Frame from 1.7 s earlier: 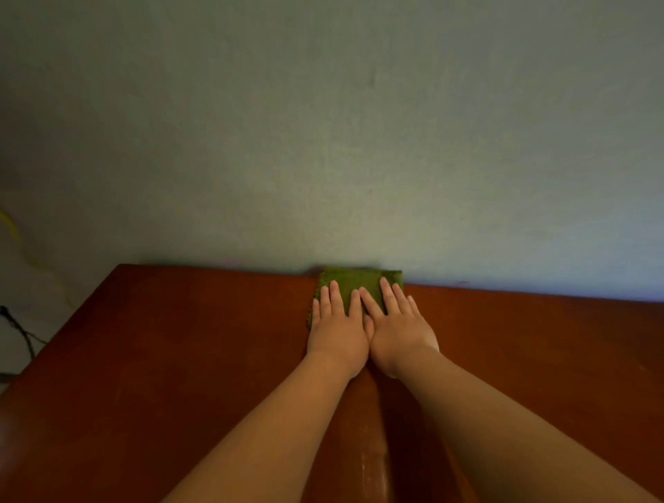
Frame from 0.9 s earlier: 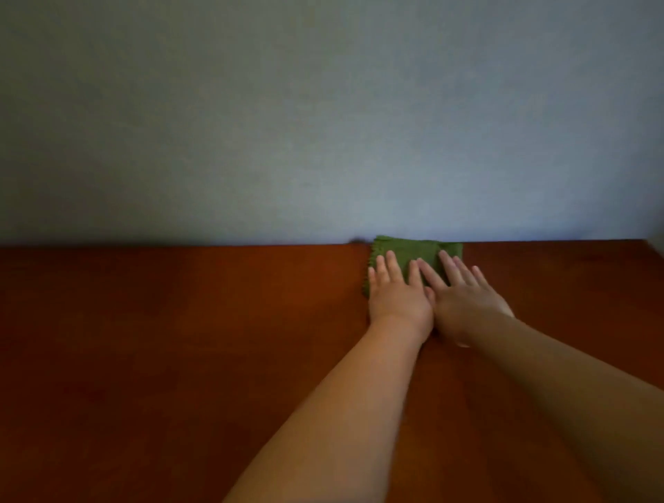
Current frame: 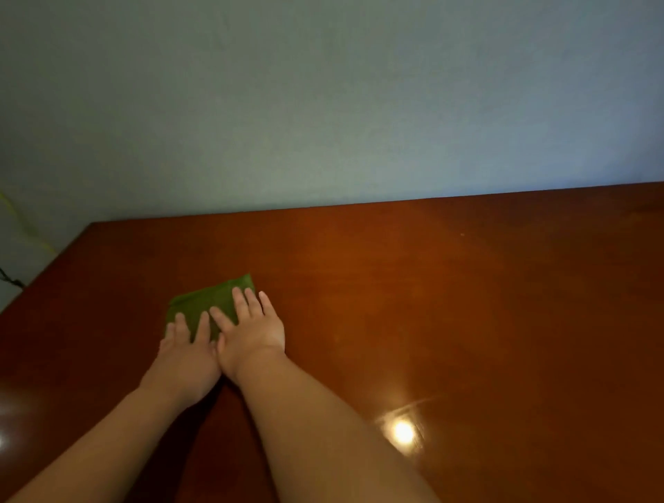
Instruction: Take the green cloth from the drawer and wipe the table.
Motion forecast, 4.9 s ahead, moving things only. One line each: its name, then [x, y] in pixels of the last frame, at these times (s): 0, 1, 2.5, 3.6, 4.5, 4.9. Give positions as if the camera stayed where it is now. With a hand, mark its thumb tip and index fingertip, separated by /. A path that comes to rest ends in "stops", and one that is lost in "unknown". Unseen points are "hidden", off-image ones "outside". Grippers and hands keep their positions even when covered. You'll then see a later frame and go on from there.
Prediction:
green cloth: [211, 310] [350, 324] [359, 491] outside outside [402, 358]
left hand: [221, 333]/[199, 304] [356, 354]/[341, 316] outside/[338, 466] outside outside [414, 394]/[381, 351]
right hand: [217, 334]/[216, 302] [355, 348]/[356, 308] outside/[363, 455] outside outside [417, 390]/[403, 341]

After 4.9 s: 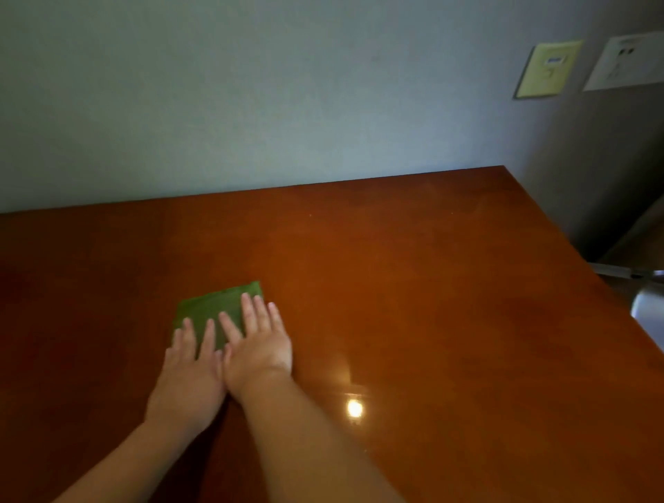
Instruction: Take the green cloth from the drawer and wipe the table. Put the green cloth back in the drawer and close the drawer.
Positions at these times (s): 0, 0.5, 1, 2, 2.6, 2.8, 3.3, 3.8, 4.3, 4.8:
green cloth: [219, 316] [480, 254] [529, 234] [316, 186] [485, 170] [432, 186] [375, 293] [265, 495] outside outside
left hand: [220, 343]/[207, 312] [485, 273]/[458, 246] [535, 254]/[515, 231] [322, 201]/[306, 190] unknown
right hand: [224, 340]/[225, 304] [488, 272]/[477, 244] [534, 257]/[534, 227] [322, 199]/[317, 183] [494, 186]/[494, 166] [438, 202]/[439, 183] [374, 318]/[375, 281] outside/[273, 477] outside outside

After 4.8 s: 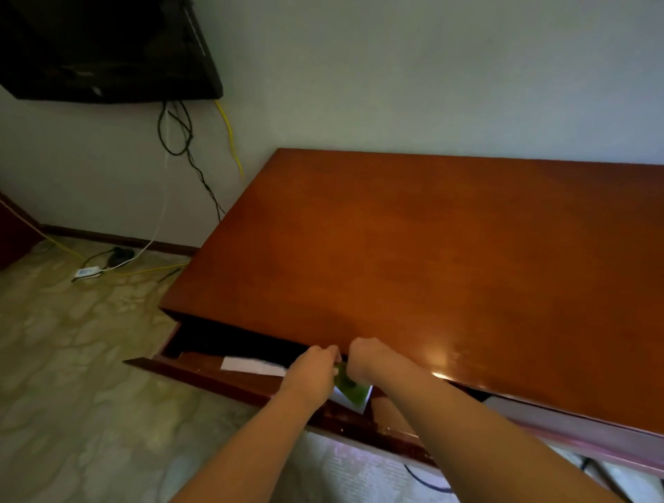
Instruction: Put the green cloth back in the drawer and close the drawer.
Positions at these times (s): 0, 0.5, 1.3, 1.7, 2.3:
green cloth: [352, 385] [337, 380] [339, 385] [329, 367] hidden
wooden drawer: [290, 389] [290, 389] [289, 398] [291, 379] [315, 363]
left hand: [329, 364]/[333, 360] [327, 386]/[330, 376] [313, 438]/[332, 367] [324, 404]/[341, 333] [338, 346]/[330, 321]
right hand: [356, 365]/[357, 375] [346, 387]/[349, 375] [353, 417]/[356, 375] [339, 346]/[343, 351] [357, 308]/[356, 306]

